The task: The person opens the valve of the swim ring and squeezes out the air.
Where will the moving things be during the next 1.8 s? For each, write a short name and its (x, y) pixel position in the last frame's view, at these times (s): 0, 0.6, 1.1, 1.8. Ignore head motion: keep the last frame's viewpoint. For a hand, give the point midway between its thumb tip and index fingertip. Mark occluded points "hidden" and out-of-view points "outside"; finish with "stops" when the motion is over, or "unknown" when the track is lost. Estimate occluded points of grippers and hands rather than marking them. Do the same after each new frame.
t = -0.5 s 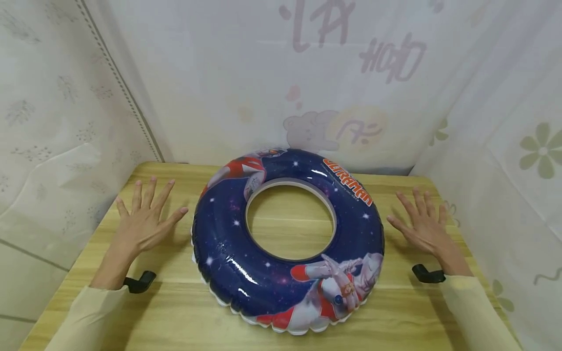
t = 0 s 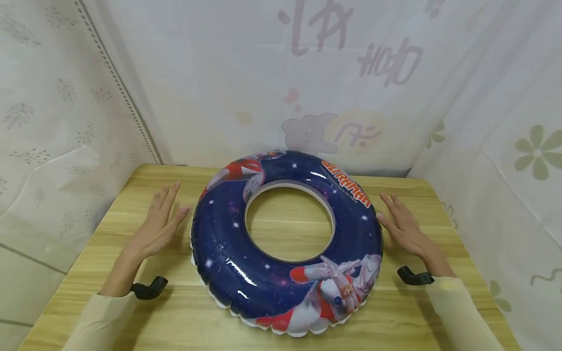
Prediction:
left hand: (172, 195) (187, 196) (194, 199) (196, 198)

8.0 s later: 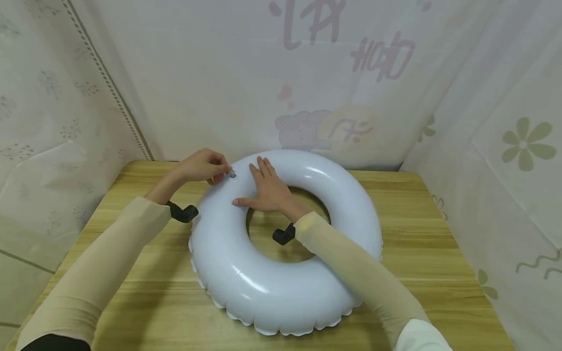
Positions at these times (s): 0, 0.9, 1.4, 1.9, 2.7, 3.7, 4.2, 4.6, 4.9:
left hand: (220, 172) (220, 170) (223, 168) (226, 169) (216, 159) (217, 194) (221, 197) stops

